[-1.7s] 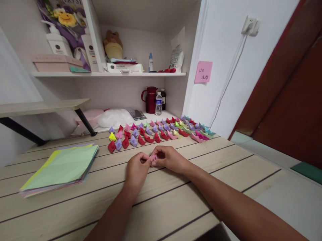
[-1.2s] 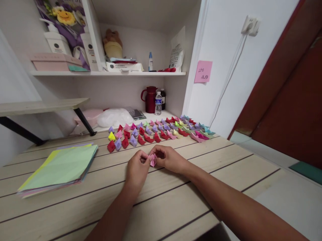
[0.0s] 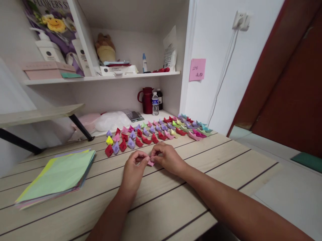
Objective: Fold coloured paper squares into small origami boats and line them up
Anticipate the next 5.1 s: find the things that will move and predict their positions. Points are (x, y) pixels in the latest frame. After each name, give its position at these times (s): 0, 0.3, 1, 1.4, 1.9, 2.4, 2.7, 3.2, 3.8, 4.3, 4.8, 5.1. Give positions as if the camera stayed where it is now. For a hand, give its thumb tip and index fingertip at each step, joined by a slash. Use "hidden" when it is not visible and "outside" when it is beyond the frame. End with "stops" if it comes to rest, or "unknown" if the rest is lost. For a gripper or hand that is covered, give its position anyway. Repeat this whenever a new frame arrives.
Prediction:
pink origami paper boat: (150, 161) (149, 158) (151, 158) (154, 155) (153, 159) (151, 162) (149, 160) (151, 160) (146, 158) (150, 156) stops
left hand: (150, 158)/(148, 158) (149, 157)/(147, 157) (147, 156)/(146, 157) (146, 160)/(145, 148) (150, 162)/(153, 156) (152, 163)/(152, 163) (151, 162)/(151, 163) (149, 159)/(149, 163) (150, 158)/(146, 149) (148, 157)/(147, 161) (146, 157)/(146, 159) (148, 157)/(148, 156)
right hand: (152, 160)/(152, 160) (153, 158)/(153, 158) (153, 156)/(155, 157) (155, 152)/(157, 153) (154, 157)/(156, 157) (154, 160)/(155, 160) (154, 159)/(154, 161) (150, 155)/(156, 160) (151, 161)/(148, 156) (150, 156)/(149, 147) (151, 156)/(151, 151) (151, 155)/(153, 157)

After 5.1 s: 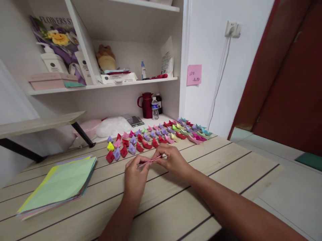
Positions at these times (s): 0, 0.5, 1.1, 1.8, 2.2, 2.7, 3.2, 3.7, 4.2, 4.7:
pink origami paper boat: (150, 161) (153, 160) (152, 160) (152, 178) (145, 188) (145, 189) (144, 189) (147, 186) (146, 188) (145, 190)
left hand: (149, 162)/(149, 162) (151, 162)/(153, 162) (149, 160)/(152, 162) (152, 176)/(148, 181) (149, 176)/(142, 184) (138, 181)/(144, 169) (129, 205)/(143, 185) (144, 210)/(150, 185) (141, 211)/(150, 194) (138, 215)/(148, 197)
right hand: (152, 161)/(154, 162) (153, 160)/(155, 161) (152, 158)/(158, 162) (156, 160)/(156, 160) (151, 184)/(152, 183) (148, 187)/(152, 182) (149, 186)/(153, 181) (150, 187)/(153, 182) (148, 189)/(153, 183) (148, 190)/(154, 182)

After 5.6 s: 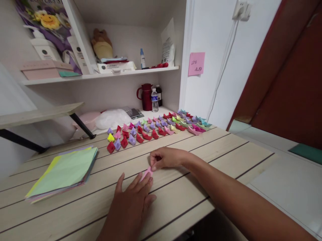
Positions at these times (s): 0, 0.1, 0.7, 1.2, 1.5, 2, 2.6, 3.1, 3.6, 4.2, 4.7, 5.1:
pink origami paper boat: (147, 174) (146, 173) (148, 173) (146, 176) (148, 177) (148, 185) (149, 164) (145, 157) (138, 161) (154, 148) (151, 165) (144, 160)
left hand: (152, 194)/(156, 181) (151, 196)/(156, 181) (148, 200)/(151, 177) (143, 202)/(148, 182) (134, 189)/(137, 177) (120, 149)/(124, 152) (130, 152)/(131, 152) (142, 157)/(142, 154) (134, 159)/(142, 152) (141, 160)/(145, 149) (145, 155)/(144, 157) (141, 154)/(139, 162)
right hand: (152, 171)/(154, 168) (151, 173)/(154, 169) (153, 171)/(155, 168) (152, 171)/(150, 167) (157, 176)/(157, 170) (158, 182)/(157, 175) (155, 163)/(157, 164) (151, 158)/(154, 159) (151, 144)/(149, 166) (152, 140)/(151, 153) (145, 164)/(153, 167) (144, 164)/(149, 163)

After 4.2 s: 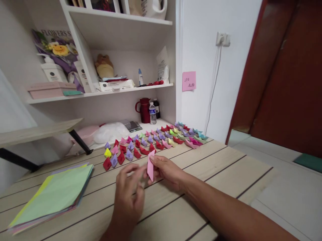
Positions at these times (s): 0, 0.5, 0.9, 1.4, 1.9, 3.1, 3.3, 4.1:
pink origami paper boat: (151, 165) (148, 184) (141, 178) (144, 178) (142, 175) (139, 174) stops
left hand: (138, 179)/(142, 167) (142, 173)/(142, 174) (138, 172)/(136, 180) (143, 174)/(144, 188) (141, 173)/(140, 185) (138, 171)/(138, 181) (138, 171)/(141, 176) (141, 174)/(142, 170)
right hand: (149, 157)/(148, 171) (142, 182)/(150, 186) (141, 183)/(146, 182) (142, 170)/(152, 177) (140, 184)/(147, 181) (142, 175)/(146, 181) (142, 178)/(146, 178) (142, 172)/(142, 175)

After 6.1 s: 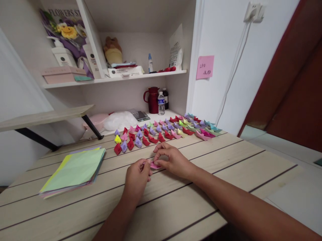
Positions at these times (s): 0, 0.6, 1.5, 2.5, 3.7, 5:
left hand: (153, 160)/(153, 168) (153, 160)/(152, 173) (150, 167)/(154, 169) (151, 168)/(153, 172) (152, 169)/(155, 169) (152, 163)/(152, 159)
right hand: (156, 163)/(155, 164) (159, 161)/(158, 164) (162, 159)/(160, 163) (164, 149)/(165, 152) (163, 151)/(163, 153) (160, 162)/(160, 161)

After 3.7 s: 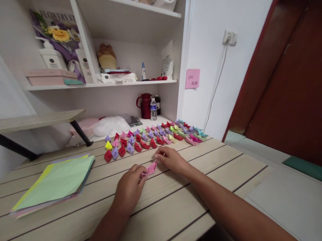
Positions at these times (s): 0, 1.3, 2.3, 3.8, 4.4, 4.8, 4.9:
pink origami paper boat: (150, 169) (148, 169) (148, 173) stops
left hand: (144, 176)/(147, 176) (144, 170)/(144, 166) (135, 159)/(132, 157) (132, 157)/(133, 158) (133, 158)/(133, 157) (135, 160)/(134, 159) (137, 161)/(135, 160)
right hand: (155, 157)/(155, 159) (152, 169)/(152, 168) (151, 172)/(151, 171) (151, 173)/(151, 171) (152, 175)/(151, 175) stops

